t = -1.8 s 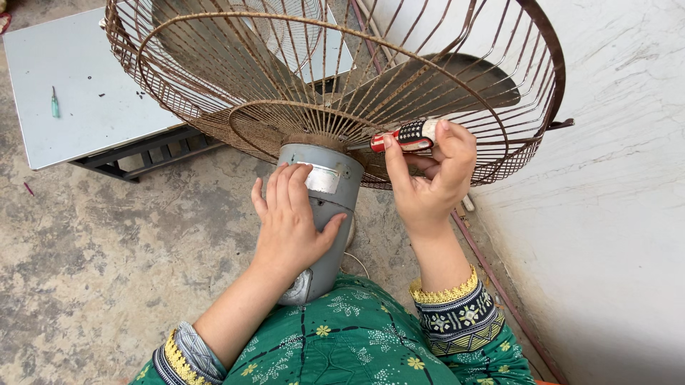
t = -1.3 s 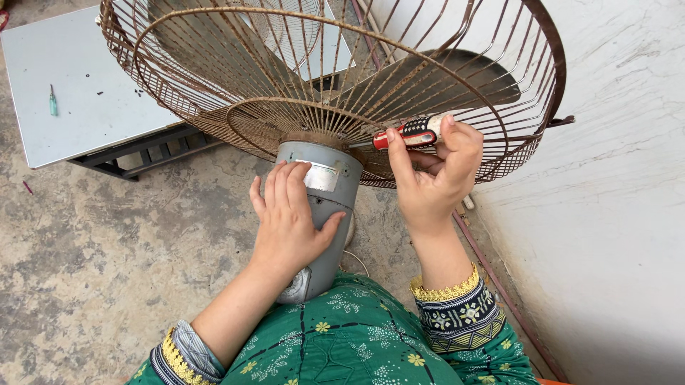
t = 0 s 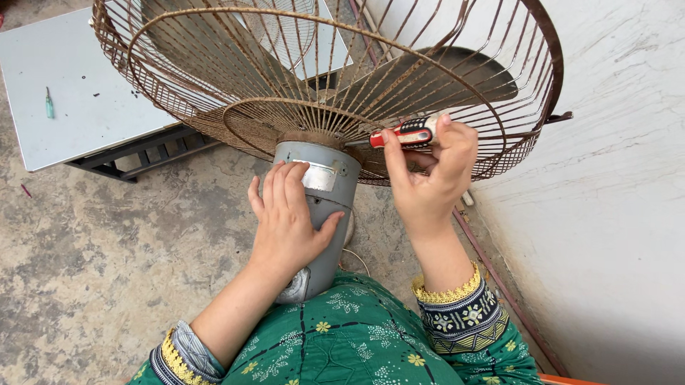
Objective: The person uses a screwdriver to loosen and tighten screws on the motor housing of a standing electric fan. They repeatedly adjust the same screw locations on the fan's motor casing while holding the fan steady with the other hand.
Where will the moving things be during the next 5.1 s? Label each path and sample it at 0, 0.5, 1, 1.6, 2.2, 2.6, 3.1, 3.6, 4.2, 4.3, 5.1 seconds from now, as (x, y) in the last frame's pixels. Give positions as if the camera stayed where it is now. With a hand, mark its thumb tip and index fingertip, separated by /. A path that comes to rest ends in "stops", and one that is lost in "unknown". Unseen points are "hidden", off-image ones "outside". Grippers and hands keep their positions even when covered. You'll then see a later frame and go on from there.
screwdriver with red, black and white flag-pattern handle: (395, 136) (359, 144) (380, 130) (402, 134) (397, 132) (385, 132) (352, 143) (362, 138) (391, 128) stops
right hand: (388, 137)/(434, 122) (358, 157)/(371, 144) (372, 142)/(415, 119) (399, 134)/(452, 126) (394, 132)/(444, 120) (381, 140)/(420, 119) (348, 165)/(360, 140) (367, 152)/(384, 127) (389, 135)/(438, 112) stops

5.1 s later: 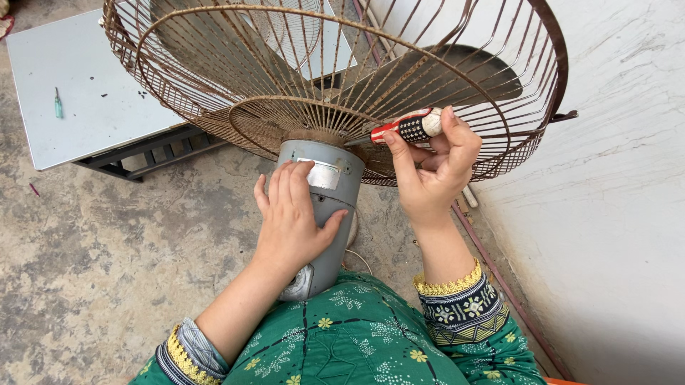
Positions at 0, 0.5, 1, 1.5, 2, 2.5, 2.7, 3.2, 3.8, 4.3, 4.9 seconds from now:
screwdriver with red, black and white flag-pattern handle: (396, 130) (392, 132) (386, 144) (406, 136) (406, 136) (374, 150) (377, 148) (391, 150) stops
left hand: (341, 216)/(307, 161) (341, 214)/(306, 161) (341, 215)/(306, 162) (342, 214)/(306, 162) (341, 213)/(305, 160) (335, 214)/(301, 161) (333, 216)/(301, 163) (328, 216)/(301, 162) stops
right hand: (392, 136)/(443, 113) (393, 144)/(436, 118) (380, 160)/(420, 133) (407, 141)/(456, 126) (403, 137)/(455, 124) (373, 162)/(409, 144) (376, 161)/(417, 146) (392, 154)/(437, 150) (391, 149)/(438, 150) (388, 149)/(433, 146) (387, 150)/(432, 147)

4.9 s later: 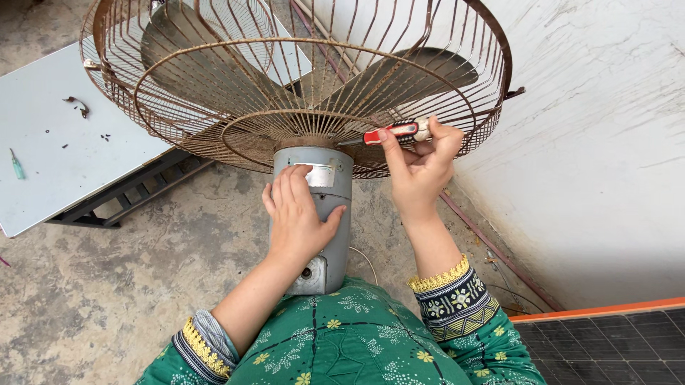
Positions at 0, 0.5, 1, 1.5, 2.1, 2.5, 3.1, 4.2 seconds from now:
screwdriver with red, black and white flag-pattern handle: (385, 135) (370, 131) stops
right hand: (385, 136)/(425, 124) (374, 142)/(399, 117) (379, 135)/(397, 114) (373, 132)/(395, 109) (382, 130)/(392, 102) (374, 128)/(397, 110) (379, 130)/(394, 101) (377, 129)/(390, 112)

